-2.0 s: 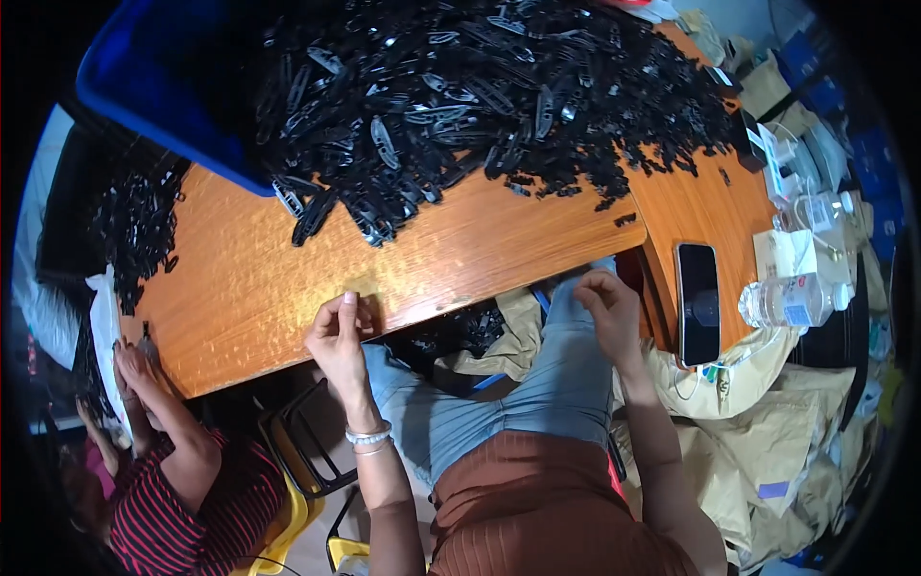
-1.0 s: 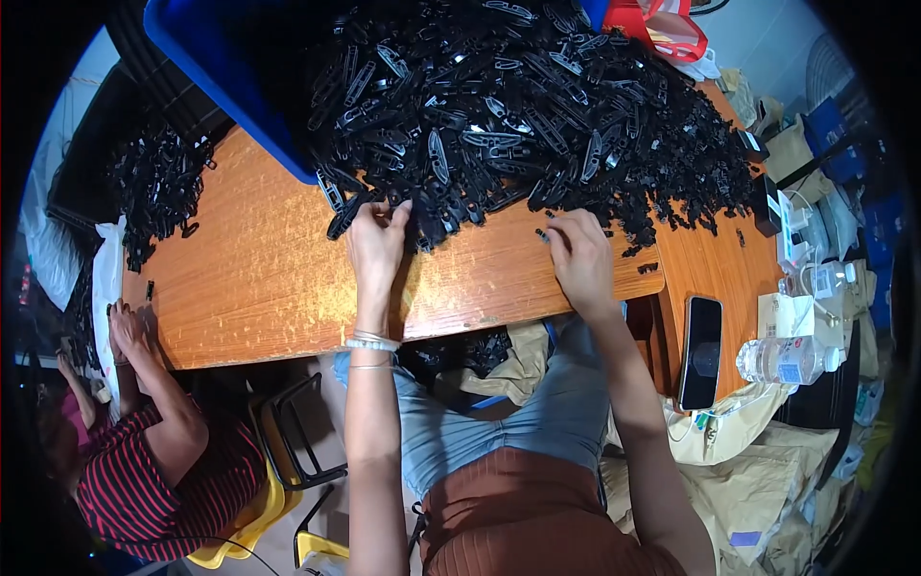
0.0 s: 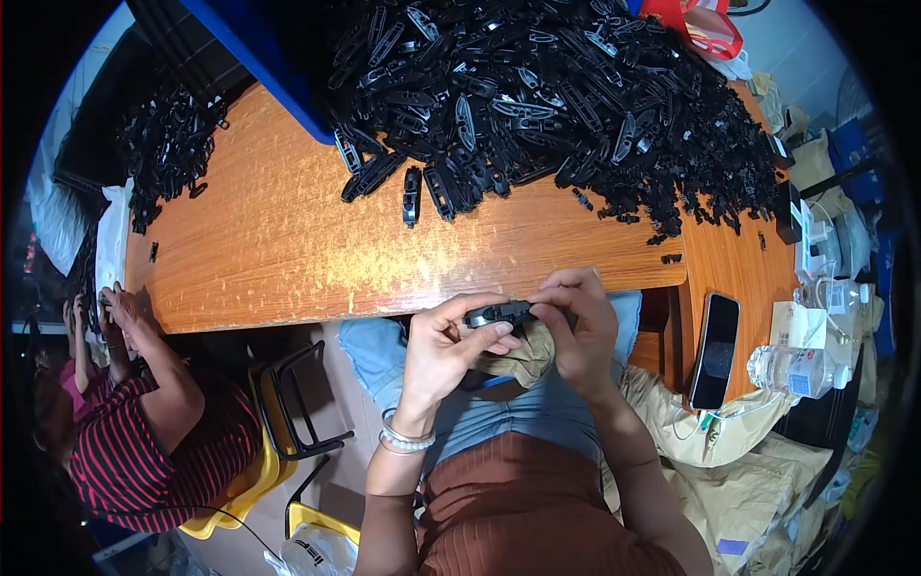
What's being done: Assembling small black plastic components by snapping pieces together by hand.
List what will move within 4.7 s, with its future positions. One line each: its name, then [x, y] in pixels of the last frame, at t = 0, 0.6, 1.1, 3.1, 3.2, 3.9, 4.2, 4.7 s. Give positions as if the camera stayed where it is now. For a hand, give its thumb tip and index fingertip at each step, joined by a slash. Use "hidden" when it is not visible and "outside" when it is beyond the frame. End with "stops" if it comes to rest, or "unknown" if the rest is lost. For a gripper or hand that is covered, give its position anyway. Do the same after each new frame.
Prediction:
long black plastic housing: hidden hidden hidden [449, 214] [449, 214] [513, 274] [520, 289] [490, 318]
small black plastic clip: hidden hidden hidden hidden hidden [572, 266] [534, 285] [507, 313]
left hand: [503, 328]/[505, 298] [499, 328]/[498, 312] [416, 200]/[396, 195] [446, 261]/[450, 238] [436, 241]/[439, 209] [502, 291]/[499, 248] [506, 305]/[508, 251] [510, 329]/[513, 303]
right hand: [537, 308]/[535, 301] [524, 323]/[522, 301] [566, 238]/[568, 229] [562, 317]/[558, 292] [581, 293]/[581, 273] [583, 264]/[573, 247] [550, 292]/[542, 276] [529, 317]/[523, 305]

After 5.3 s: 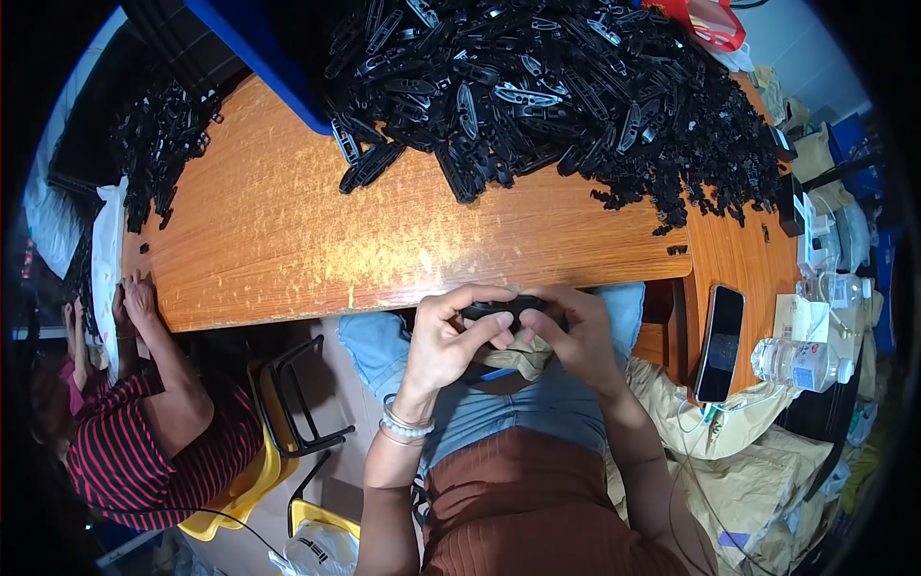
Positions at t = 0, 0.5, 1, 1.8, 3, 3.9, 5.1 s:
long black plastic housing: hidden [454, 183] [485, 242] [488, 294] hidden hidden hidden
small black plastic clip: hidden hidden [572, 210] [512, 288] hidden hidden hidden
long black plastic housing: hidden hidden hidden hidden [433, 214] [506, 305] hidden
small black plastic clip: hidden hidden hidden [601, 205] [563, 243] [536, 299] hidden
left hand: [505, 320]/[509, 302] [467, 186]/[450, 156] [469, 255]/[463, 253] [505, 302]/[498, 281] [412, 237]/[416, 213] [513, 318]/[506, 290] [461, 165]/[428, 157]
right hand: [525, 319]/[524, 294] [610, 202]/[611, 196] [575, 216]/[568, 200] [526, 285]/[526, 279] [576, 234]/[569, 227] [551, 299]/[550, 288] [676, 256]/[682, 247]

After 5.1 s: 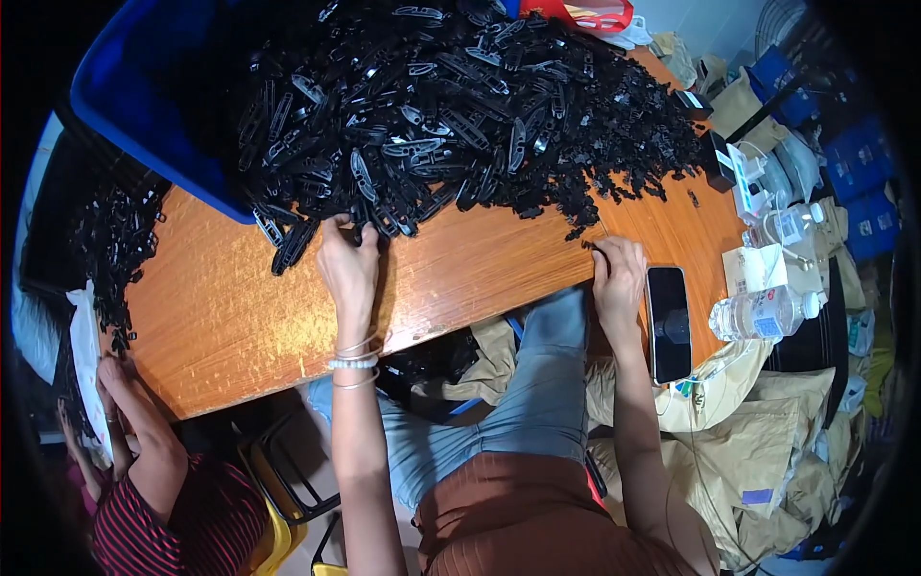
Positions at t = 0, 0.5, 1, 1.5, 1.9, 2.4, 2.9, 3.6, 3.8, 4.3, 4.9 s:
long black plastic housing: [350, 233] [442, 326] [431, 349] [431, 350] [449, 357] hidden hidden hidden hidden hidden hidden
small black plastic clip: [591, 245] [472, 317] [437, 342] [433, 344] [457, 353] hidden hidden hidden hidden hidden hidden
long black plastic housing: hidden hidden hidden hidden hidden [370, 244] [434, 312] [445, 346] [439, 347] [450, 355] hidden
small black plastic clip: hidden hidden hidden hidden hidden [561, 244] [495, 284] [453, 338] [455, 340] [466, 351] hidden
left hand: [372, 225]/[343, 223] [444, 340]/[430, 326] [447, 359]/[439, 334] [447, 359]/[440, 338] [432, 340]/[440, 342] [382, 265]/[371, 239] [430, 327]/[421, 307] [460, 363]/[446, 331] [451, 351]/[443, 334] [431, 329]/[443, 324] [393, 265]/[372, 269]
right hand: [600, 251]/[603, 241] [496, 327]/[495, 313] [471, 346]/[462, 341] [468, 342]/[461, 333] [470, 359]/[458, 338] [564, 248]/[566, 242] [505, 287]/[495, 271] [468, 336]/[461, 327] [478, 334]/[471, 325] [475, 354]/[467, 340] [532, 228]/[533, 222]

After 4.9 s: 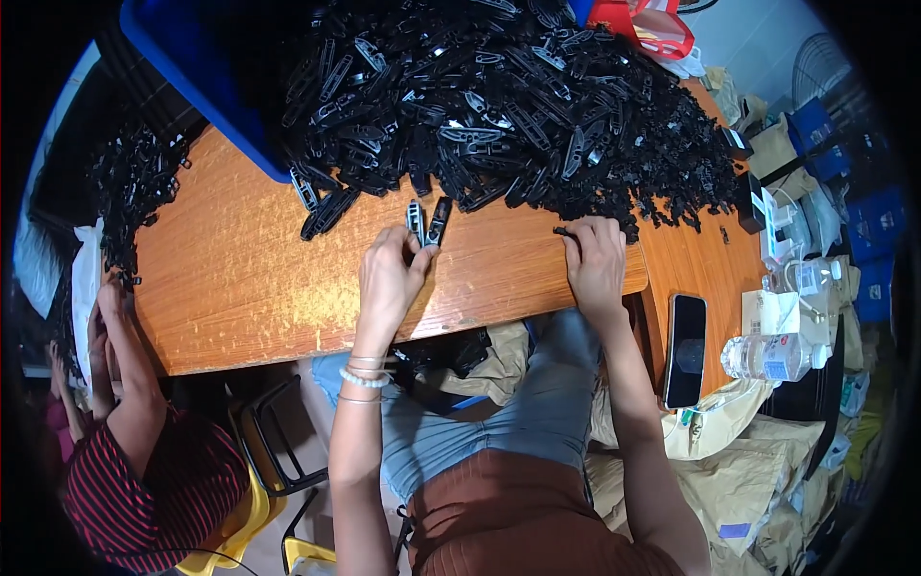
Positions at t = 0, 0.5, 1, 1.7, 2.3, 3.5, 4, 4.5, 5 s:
long black plastic housing: [416, 223] [445, 318] [456, 328] hidden hidden hidden hidden hidden hidden
small black plastic clip: [563, 232] [465, 308] [481, 321] hidden hidden hidden hidden hidden hidden
long black plastic housing: [439, 222] [439, 222] [439, 222] [441, 233] [455, 295] [455, 337] hidden hidden hidden
small black plastic clip: hidden hidden hidden hidden [542, 265] [486, 323] hidden hidden hidden
long black plastic housing: hidden hidden hidden hidden [447, 206] [447, 206] [447, 206] [432, 256] [467, 300]
small black plastic clip: hidden hidden hidden hidden [537, 243] [537, 243] [537, 243] [529, 254] [510, 279]
left hand: [431, 249]/[408, 250] [467, 327]/[458, 306] [464, 341]/[466, 323] [449, 242]/[426, 239] [457, 304]/[447, 288] [473, 346]/[474, 322] [450, 270]/[455, 248] [428, 269]/[422, 253] [469, 311]/[465, 292]
right hand: [574, 237]/[576, 231] [486, 311]/[478, 299] [482, 340]/[474, 315] [574, 216]/[577, 209] [548, 273]/[550, 272] [501, 332]/[501, 321] [501, 352]/[490, 341] [539, 259]/[542, 253] [526, 286]/[516, 275]

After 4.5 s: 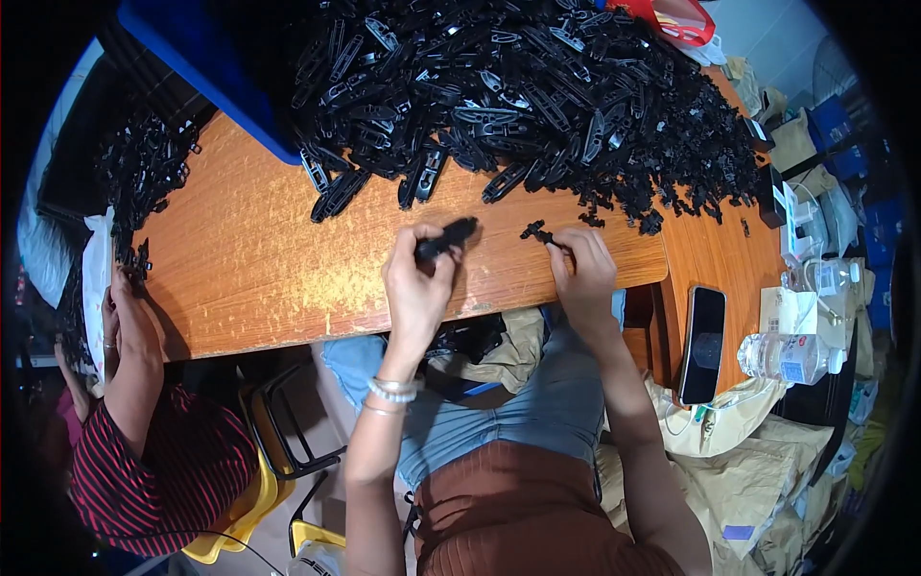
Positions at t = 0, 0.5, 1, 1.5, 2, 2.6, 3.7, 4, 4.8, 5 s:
long black plastic housing: [446, 239] [481, 285] [473, 296] hidden hidden hidden hidden hidden hidden hidden
small black plastic clip: [547, 239] [526, 265] [497, 288] hidden hidden hidden hidden hidden hidden hidden
long black plastic housing: [430, 173] [430, 173] [430, 173] [430, 173] [451, 252] [477, 286] [479, 311] [468, 318] [480, 314] [493, 336]
small black plastic clip: [531, 229] [531, 229] [531, 229] [531, 229] [524, 239] [490, 272] [468, 305] [469, 316] [500, 304] [511, 327]
left hand: [442, 253]/[436, 236] [484, 297]/[480, 276] [489, 306]/[485, 285] [449, 212]/[429, 201] [448, 265]/[434, 255] [478, 300]/[465, 290] [480, 319]/[466, 292] [489, 328]/[482, 307] [485, 322]/[487, 304] [483, 311]/[492, 298]
right hand: [556, 245]/[560, 238] [543, 272]/[532, 261] [513, 291]/[512, 273] [512, 341]/[494, 317] [539, 254]/[536, 248] [523, 273]/[514, 264] [497, 298]/[485, 286] [503, 307]/[500, 303] [505, 321]/[499, 301] [520, 330]/[508, 320]

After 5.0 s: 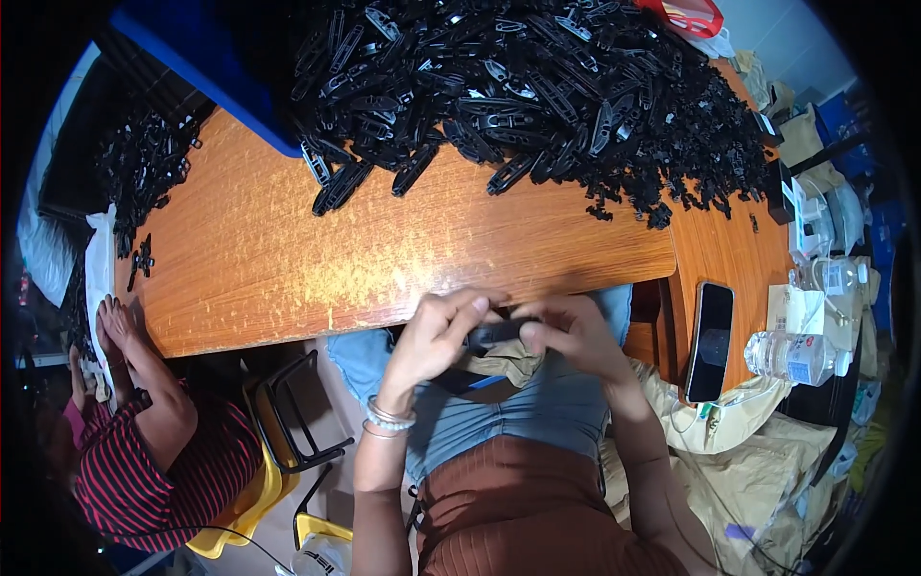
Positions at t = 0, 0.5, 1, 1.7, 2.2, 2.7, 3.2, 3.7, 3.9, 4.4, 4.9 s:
long black plastic housing: hidden [510, 179] [495, 290] [492, 310] [482, 313] [488, 317] hidden hidden hidden hidden hidden
small black plastic clip: hidden [587, 220] [533, 286] [512, 305] [501, 308] [510, 314] hidden hidden hidden hidden hidden
long black plastic housing: hidden hidden [514, 185] [514, 185] [514, 185] [514, 185] [515, 193] [500, 286] [501, 298] [489, 317] [492, 317]
small black plastic clip: hidden hidden hidden hidden hidden hidden [589, 201] [528, 280] [520, 285] [509, 309] [519, 310]
left hand: [488, 306]/[497, 293] [507, 201]/[508, 187] [499, 306]/[495, 281] [501, 326]/[489, 278] [495, 322]/[487, 299] [488, 316]/[501, 301] [514, 200]/[491, 198] [502, 303]/[498, 276] [512, 309]/[514, 287] [511, 325]/[507, 301] [490, 310]/[500, 302]
right hand: [526, 325]/[514, 315] [595, 218]/[596, 214] [549, 284]/[540, 270] [531, 304]/[523, 293] [522, 308]/[524, 300] [520, 325]/[514, 307] [593, 204]/[601, 203] [546, 286]/[543, 273] [542, 290]/[537, 279] [534, 315]/[529, 304] [521, 328]/[511, 305]

